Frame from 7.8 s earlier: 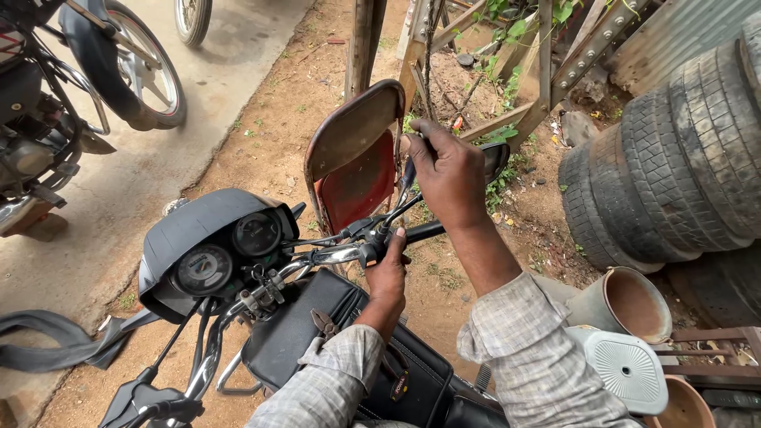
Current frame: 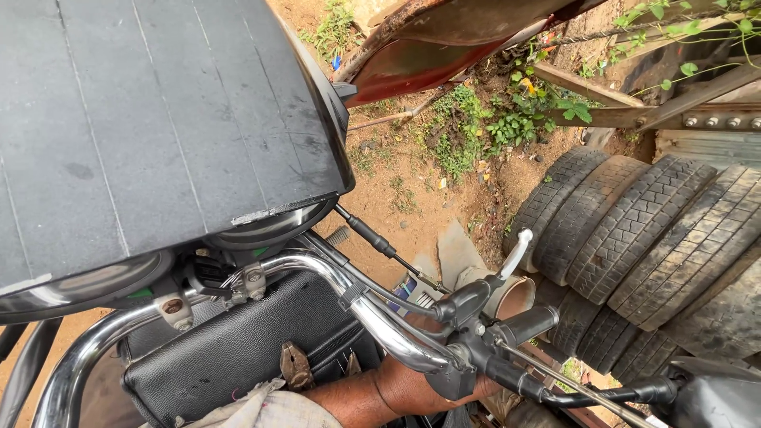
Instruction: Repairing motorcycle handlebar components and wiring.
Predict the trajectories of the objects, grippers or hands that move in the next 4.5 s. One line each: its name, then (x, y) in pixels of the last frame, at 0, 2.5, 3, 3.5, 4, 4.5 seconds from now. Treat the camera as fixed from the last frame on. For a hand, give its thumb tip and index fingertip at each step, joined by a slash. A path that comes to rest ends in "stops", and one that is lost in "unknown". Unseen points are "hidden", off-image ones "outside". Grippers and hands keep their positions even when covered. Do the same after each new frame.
black-handled screwdriver: hidden hidden hidden hidden (645, 284) (634, 315)
left hand: (507, 380)/(496, 340) (501, 386)/(490, 349) (501, 385)/(494, 355) (490, 349)/(483, 323) (474, 274)/(463, 253) (441, 276)/(422, 256)

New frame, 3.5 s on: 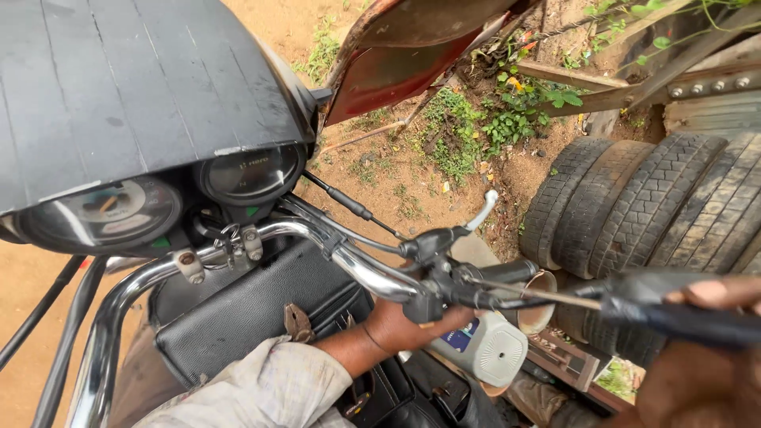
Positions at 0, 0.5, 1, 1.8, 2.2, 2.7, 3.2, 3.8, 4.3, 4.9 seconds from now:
black-handled screwdriver: hidden (576, 222) (578, 254) (573, 401) (467, 325) (459, 317) (443, 305) (485, 308) hidden hidden
left hand: (477, 321)/(469, 299) (453, 254)/(443, 238) (418, 257)/(399, 243) (420, 207)/(419, 195) (411, 200)/(400, 202) (424, 222)/(413, 214) (425, 226)/(410, 215) (439, 197)/(423, 184) (421, 206)/(411, 193) (416, 203)/(408, 189)

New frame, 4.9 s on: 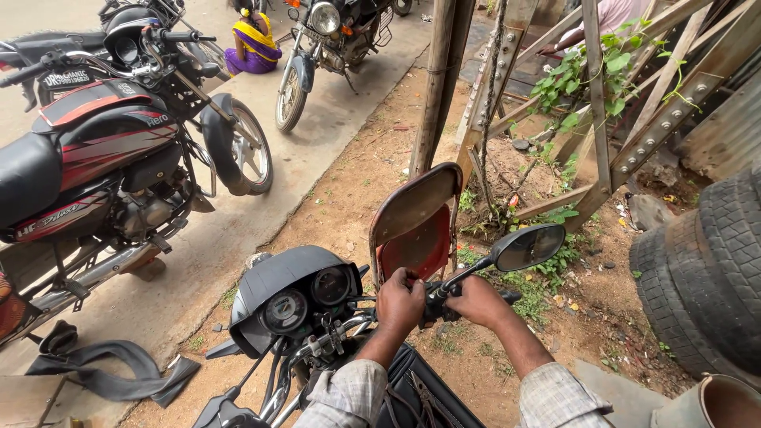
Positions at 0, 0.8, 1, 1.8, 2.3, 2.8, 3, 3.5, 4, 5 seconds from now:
black-handled screwdriver: hidden hidden hidden (468, 295) (533, 326) (499, 327) (497, 325) (504, 310) (525, 332) (488, 370)
left hand: (419, 281)/(414, 278) (421, 283)/(413, 277) (421, 283)/(414, 279) (445, 293)/(440, 290) (443, 292)/(438, 293) (455, 295)/(444, 299) (458, 292)/(448, 296) (471, 290)/(467, 294) (442, 254)/(435, 261) (432, 380)/(440, 366)
right hand: (450, 301)/(453, 295) (450, 299)/(451, 293) (450, 298)/(453, 291) (455, 302)/(458, 294) (506, 316)/(509, 315) (482, 325)/(482, 319) (479, 323)/(481, 311) (480, 308)/(485, 303) (496, 324)/(498, 323) (460, 372)/(454, 369)

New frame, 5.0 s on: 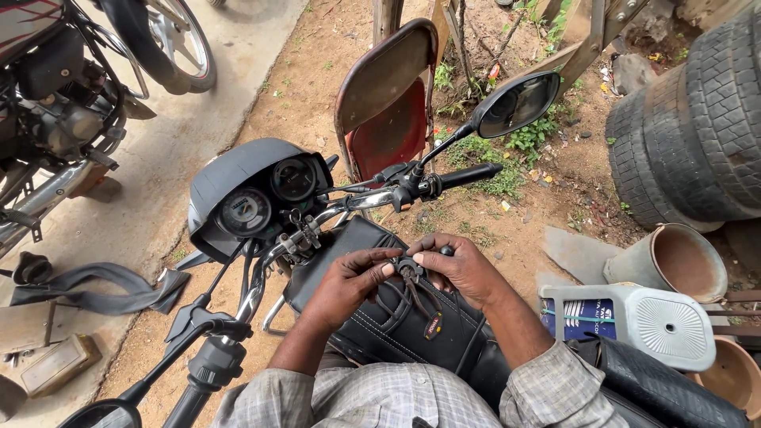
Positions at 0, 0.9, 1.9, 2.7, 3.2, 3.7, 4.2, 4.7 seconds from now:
black-handled screwdriver: (447, 253) (425, 285) (435, 255) (458, 199) (453, 198) (450, 200) stops
small black switch part: (403, 264) (386, 278) (371, 288) (347, 290) stops
left hand: (390, 268)/(398, 254) (372, 282)/(375, 269) (382, 292)/(385, 278) (363, 289)/(365, 278) stops
right hand: (419, 258)/(412, 255) (396, 290)/(395, 269) (409, 258)/(412, 261) (434, 202)/(436, 199) (436, 203)/(438, 197) (434, 206)/(436, 197) (434, 208)/(442, 203) (433, 210)/(438, 204)

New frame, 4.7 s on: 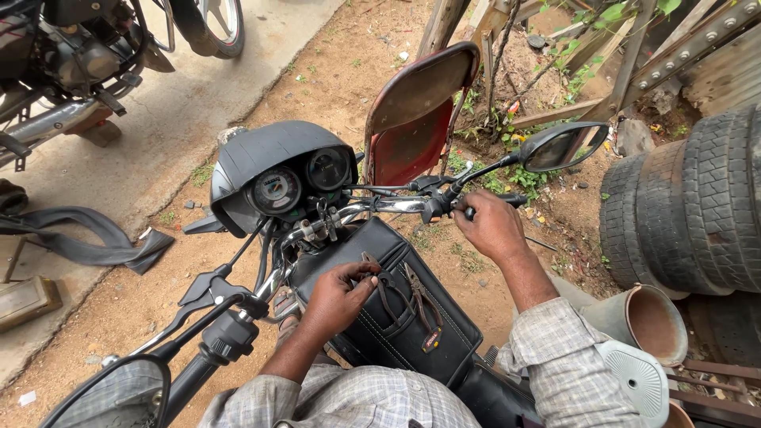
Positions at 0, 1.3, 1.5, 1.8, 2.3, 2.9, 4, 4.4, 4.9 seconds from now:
black-handled screwdriver: (471, 214) (464, 209) (464, 211) (461, 208) (417, 291) (416, 265) (417, 262) stops
small black switch part: (358, 279) (356, 275) (354, 276) (354, 275) (347, 262) (375, 274) (380, 273) stops
left hand: (374, 280)/(377, 270) (373, 278)/(375, 268) (373, 278)/(374, 268) (372, 278)/(374, 268) (361, 263)/(364, 254) (376, 283)/(370, 242) (391, 279)/(385, 257) stops
right hand: (455, 217)/(460, 212) (451, 213)/(456, 206) (452, 214)/(455, 206) (451, 211)/(454, 204) (404, 298)/(406, 292) (392, 269)/(393, 263) (392, 266)/(394, 269) (396, 261)/(400, 263) (396, 263)/(399, 259)

